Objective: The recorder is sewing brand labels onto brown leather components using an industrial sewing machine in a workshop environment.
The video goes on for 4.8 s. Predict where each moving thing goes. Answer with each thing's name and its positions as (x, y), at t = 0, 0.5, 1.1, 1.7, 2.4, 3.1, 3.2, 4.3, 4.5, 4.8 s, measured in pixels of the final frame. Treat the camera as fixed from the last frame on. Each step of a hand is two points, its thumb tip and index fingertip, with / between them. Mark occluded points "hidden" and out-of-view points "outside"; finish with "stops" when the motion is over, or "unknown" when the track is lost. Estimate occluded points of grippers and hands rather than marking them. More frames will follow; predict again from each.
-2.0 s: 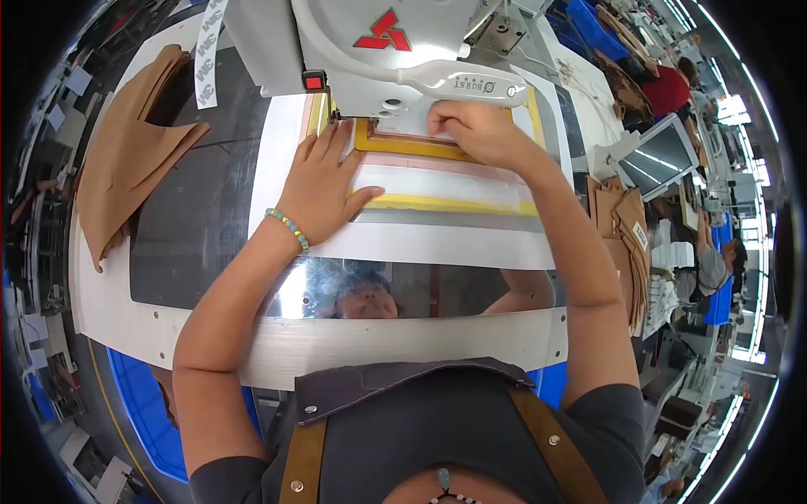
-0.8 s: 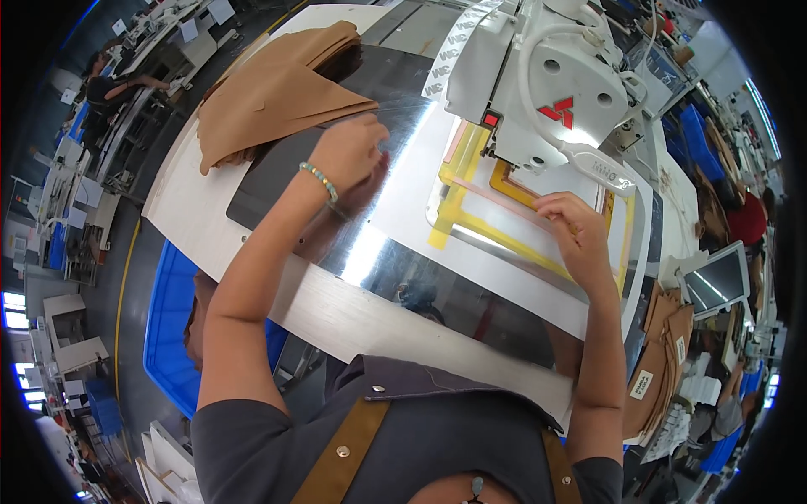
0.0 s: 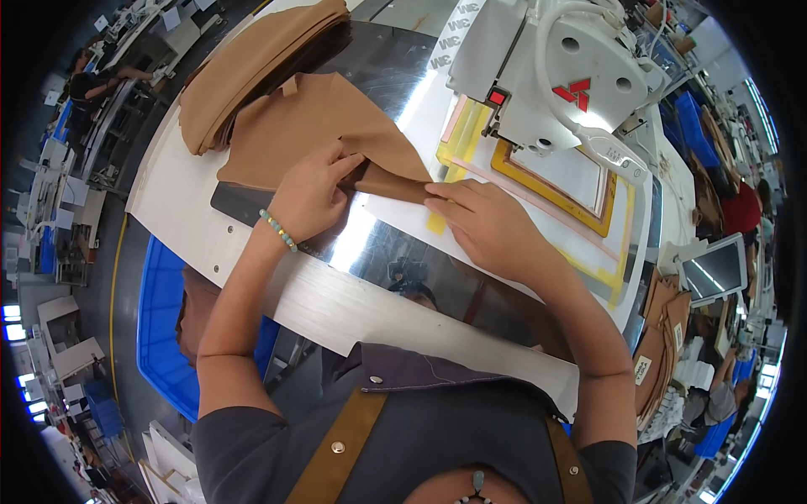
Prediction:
large brown leather panel: (322, 132) (343, 128) (347, 109) (362, 120) (553, 172) (572, 179) (572, 178) (566, 176) (568, 174) (572, 186)
left hand: (332, 188)/(357, 165) (296, 173)/(323, 134) (266, 171)/(275, 137) (249, 185)/(254, 174) (438, 154)/(457, 145) (428, 159)/(450, 150) (429, 158)/(455, 148) (429, 184)/(459, 154) (421, 174)/(446, 149) (425, 172)/(449, 147)
right hand: (453, 228)/(436, 211) (431, 207)/(444, 162) (412, 138)/(433, 111) (446, 179)/(445, 169) (609, 258)/(610, 254) (608, 265)/(609, 254) (604, 268)/(609, 252) (601, 276)/(612, 250) (592, 268)/(604, 244) (666, 282)/(670, 271)

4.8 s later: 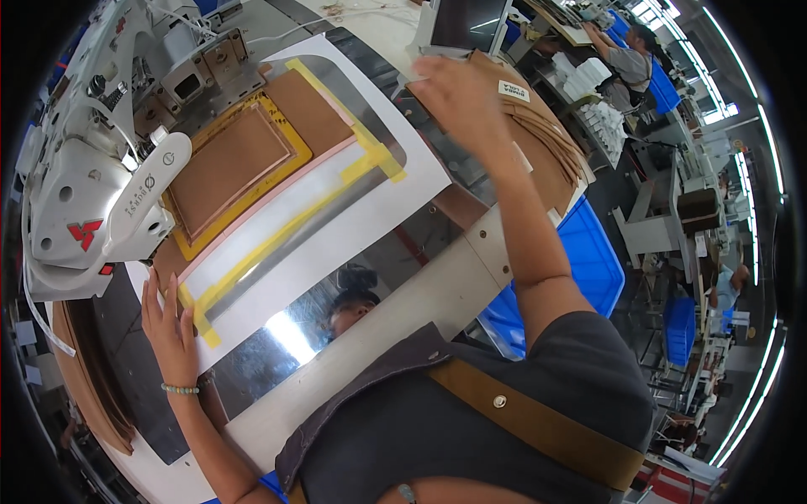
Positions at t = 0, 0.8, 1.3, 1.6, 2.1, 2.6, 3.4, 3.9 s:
small brown leather piece with white label: hidden (237, 157) (221, 181) (221, 185) (221, 178) (228, 174) stops
left hand: (182, 307)/(170, 274) (171, 278)/(163, 249) (176, 241)/(181, 211) (173, 231)/(180, 204) (172, 223)/(171, 200) (173, 221)/(175, 201) (175, 236)/(168, 203) (175, 220)/(168, 185)
right hand: (416, 88)/(413, 74) (236, 140)/(225, 134) (221, 168)/(214, 174) (220, 172)/(214, 177) (213, 205)/(204, 201) (212, 212)/(195, 230) stops

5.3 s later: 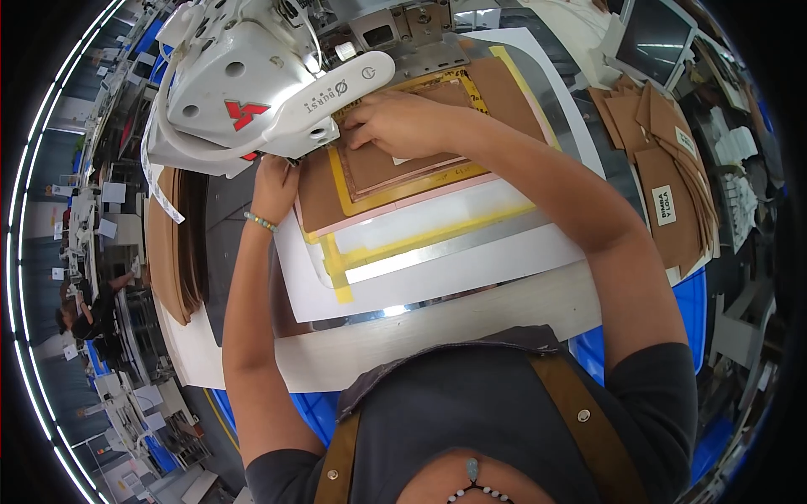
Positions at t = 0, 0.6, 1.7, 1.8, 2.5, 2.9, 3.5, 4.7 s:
small brown leather piece with white label: (403, 154) (416, 168) (419, 160) (420, 159) (416, 164) (413, 165) (401, 168) (317, 198)
left hand: (295, 162)/(297, 150) (323, 206)/(333, 190) (446, 172)/(452, 136) (450, 170)/(456, 133) (401, 193)/(406, 159) (403, 193)/(406, 156) (396, 191)/(390, 157) (370, 188)/(364, 157)
right hand: (376, 137)/(353, 145) (407, 158)/(388, 157) (484, 135)/(467, 120) (484, 135)/(467, 120) (479, 134)/(456, 117) (479, 134)/(457, 117) (476, 140)/(448, 121) (394, 167)/(373, 150)

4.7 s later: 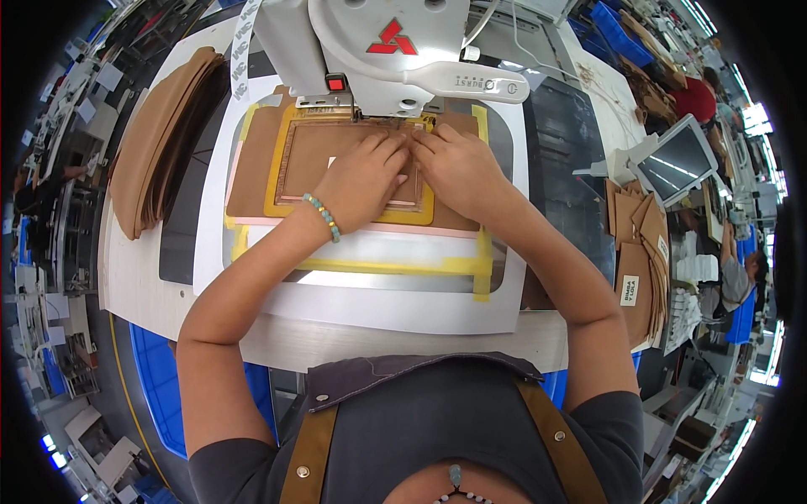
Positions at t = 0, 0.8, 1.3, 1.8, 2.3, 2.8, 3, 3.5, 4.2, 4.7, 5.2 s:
large brown leather panel: (351, 168) (351, 168) (351, 168) (351, 168) (351, 168) (351, 168) (351, 168) (351, 168) (457, 123) (474, 121) (288, 136)
small brown leather piece with white label: (347, 164) (338, 160) (335, 155) (336, 142) (335, 117) (336, 107) (343, 112) (343, 112) (343, 112) (450, 117) (299, 127)
left hand: (398, 178)/(407, 148) (339, 208)/(360, 182) (355, 217)/(381, 191) (360, 207)/(383, 177) (373, 174)/(387, 143) (347, 147)/(351, 125) (278, 127)/(280, 109) (238, 122)/(236, 103) (316, 115)/(306, 110) (330, 107)/(324, 113) (207, 119)/(204, 133)
right hand: (428, 169)/(416, 145) (415, 205)/(389, 187) (416, 218)/(389, 200) (413, 210)/(390, 192) (420, 187)/(411, 166) (454, 171)/(440, 158) (438, 242)/(404, 229) (481, 461)/(480, 456) (449, 208)/(440, 185) (454, 204)/(448, 191) (448, 196)/(445, 179)

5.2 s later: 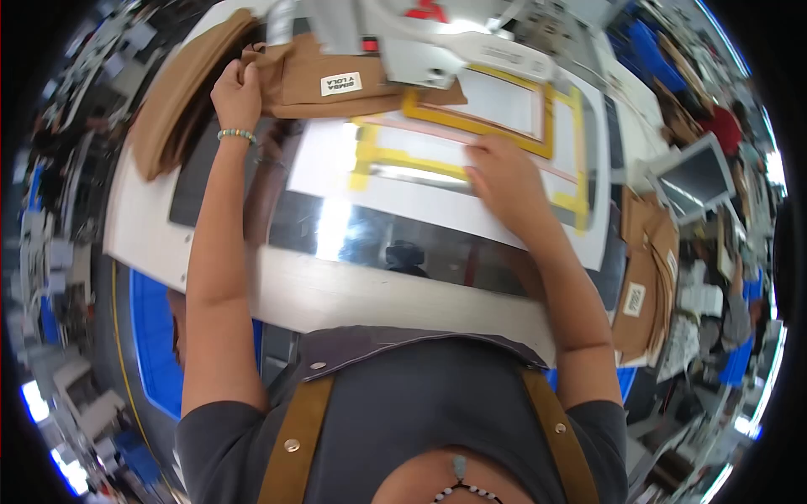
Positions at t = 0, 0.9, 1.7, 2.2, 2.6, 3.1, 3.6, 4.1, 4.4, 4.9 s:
large brown leather panel: (334, 78) (213, 320) (198, 317) hidden hidden hidden hidden hidden hidden hidden
small brown leather piece with white label: (340, 83) (225, 335) hidden hidden hidden hidden hidden hidden hidden hidden
left hand: (250, 66)/(244, 78) (221, 377)/(225, 381) (213, 336)/(178, 312) (303, 144)/(311, 123) (449, 168)/(461, 132) (437, 148)/(442, 138) (406, 147)/(414, 132) (409, 151)/(405, 111) (411, 155)/(404, 114) (407, 147)/(403, 113)
right hand: (475, 172)/(474, 156) (487, 160)/(487, 151) (485, 162)/(487, 153) (483, 167)/(485, 162) (485, 157)/(486, 151) (481, 149)/(478, 136) (545, 84)/(540, 76) (456, 106)/(452, 104) (446, 106)/(445, 103) (523, 121)/(522, 116)

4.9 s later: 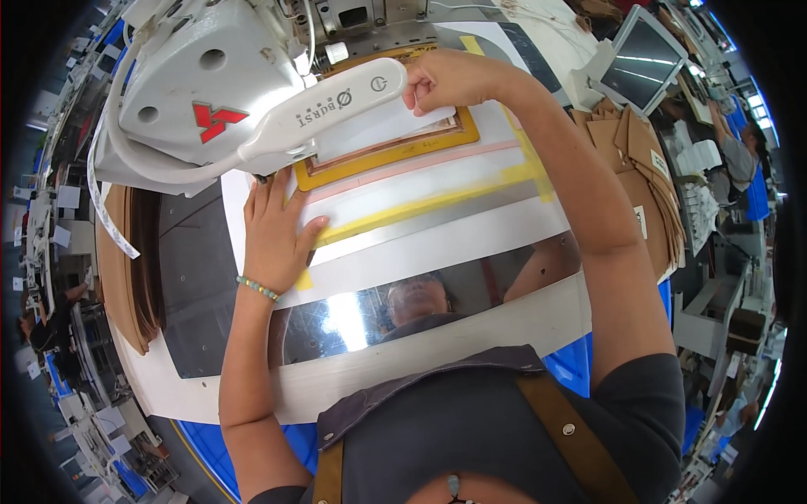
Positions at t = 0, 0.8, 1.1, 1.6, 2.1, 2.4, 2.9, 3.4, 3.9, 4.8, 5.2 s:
large brown leather panel: (116, 265) (116, 265) (116, 265) (116, 265) (116, 265) (116, 265) (114, 257) (102, 262) (190, 273) (305, 182) (382, 124)
left hand: (324, 217)/(303, 183) (323, 213)/(304, 181) (320, 213)/(303, 181) (320, 212)/(302, 181) (326, 212)/(306, 181) (255, 193)/(238, 172) (129, 240)/(129, 236) (94, 251)/(95, 249) (243, 297)/(242, 277) (232, 249)/(235, 226) (278, 213)/(283, 193)
right hand: (419, 116)/(416, 110) (442, 121)/(438, 119) (443, 123)/(445, 119) (445, 97)/(447, 104) (338, 148)/(334, 154) (405, 130)/(391, 127) (459, 110)/(450, 112) (461, 110)/(449, 111) (330, 249)/(312, 242) (460, 173)/(460, 172) (515, 152)/(506, 139)

